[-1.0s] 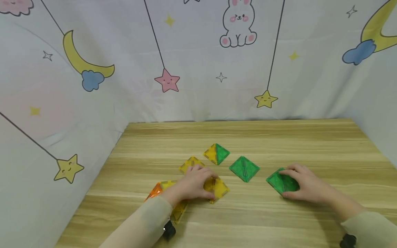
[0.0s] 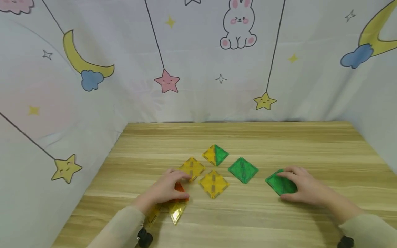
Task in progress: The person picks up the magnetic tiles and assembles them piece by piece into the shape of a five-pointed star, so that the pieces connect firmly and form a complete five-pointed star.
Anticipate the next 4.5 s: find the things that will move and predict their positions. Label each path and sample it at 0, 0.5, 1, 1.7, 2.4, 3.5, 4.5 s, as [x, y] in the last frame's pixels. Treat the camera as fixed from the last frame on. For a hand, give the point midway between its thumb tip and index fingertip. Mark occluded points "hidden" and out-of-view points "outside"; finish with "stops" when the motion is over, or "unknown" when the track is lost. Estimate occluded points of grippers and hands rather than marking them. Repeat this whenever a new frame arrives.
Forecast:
orange and yellow triangle tile assembly: [169, 203] [166, 201] [175, 206] [194, 215] [215, 216] [236, 216] [236, 216]
yellow two-triangle magnetic square: [213, 184] [213, 184] [213, 184] [213, 184] [213, 184] [212, 177] [210, 177]
left hand: [189, 185] [163, 192] [171, 197] [189, 205] [210, 206] [211, 185] [199, 177]
right hand: [273, 184] [273, 185] [272, 185] [256, 187] [227, 207] [243, 206] [205, 182]

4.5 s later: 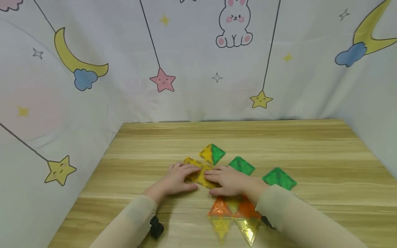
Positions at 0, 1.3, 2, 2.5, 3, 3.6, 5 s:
yellow two-triangle magnetic square: [207, 176] [204, 180] [199, 180] stops
yellow two-triangle magnetic square: [192, 167] [177, 163] stops
left hand: [197, 176] [193, 178] [193, 179] [209, 200] [214, 209] stops
right hand: [202, 182] [210, 180] [237, 191] [246, 204] stops

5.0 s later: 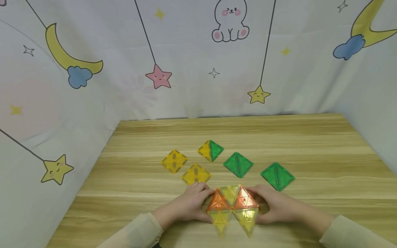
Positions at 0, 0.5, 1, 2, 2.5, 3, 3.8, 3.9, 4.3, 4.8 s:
left hand: [211, 204] [211, 204] [211, 202] [215, 195] [222, 197] [222, 195] [222, 194] [222, 196] [222, 197] [223, 199]
right hand: [244, 200] [242, 198] [233, 191] [225, 187] [225, 186] [225, 189] [226, 192] [226, 193] [224, 194] [226, 197]

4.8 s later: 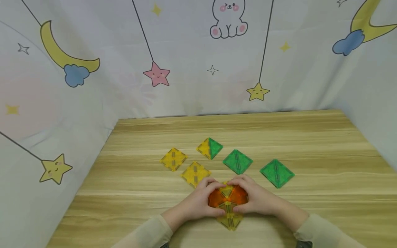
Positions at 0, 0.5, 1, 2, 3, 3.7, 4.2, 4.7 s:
left hand: [222, 197] [223, 197] [223, 197] [223, 197] [223, 197] [196, 176] [188, 174] [188, 175]
right hand: [225, 195] [227, 196] [227, 197] [227, 197] [227, 197] [211, 171] [202, 171] [201, 172]

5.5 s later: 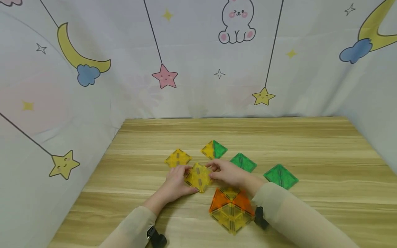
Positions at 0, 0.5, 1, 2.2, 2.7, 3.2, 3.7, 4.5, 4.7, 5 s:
yellow two-triangle magnetic square: [199, 177] [200, 180] [204, 190] [213, 196] stops
yellow two-triangle magnetic square: [178, 159] [178, 159] [178, 159] [178, 159] [178, 159] [178, 159] [178, 159] [179, 160] [181, 163] [187, 167]
left hand: [191, 177] [193, 170] [196, 180] [201, 189] [201, 189] [201, 189] [191, 178] [173, 162] [175, 164] [181, 169]
right hand: [203, 169] [203, 169] [205, 175] [208, 183] [207, 183] [208, 184] [207, 183] stops

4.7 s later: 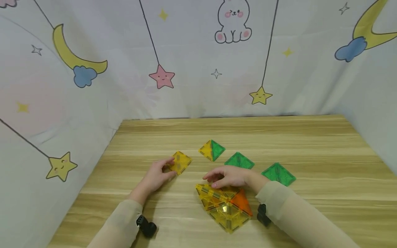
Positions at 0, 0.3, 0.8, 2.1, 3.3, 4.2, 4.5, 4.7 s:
yellow two-triangle magnetic square: [179, 163] [185, 167] [191, 171] [191, 170] [191, 172] [185, 170] [190, 178] [194, 181]
left hand: [173, 164] [179, 169] [184, 173] [181, 170] [181, 172] [180, 160] [184, 170] [186, 173]
right hand: [204, 181] [204, 181] [203, 175] [197, 167] [194, 165] [191, 159] [194, 165] [195, 168]

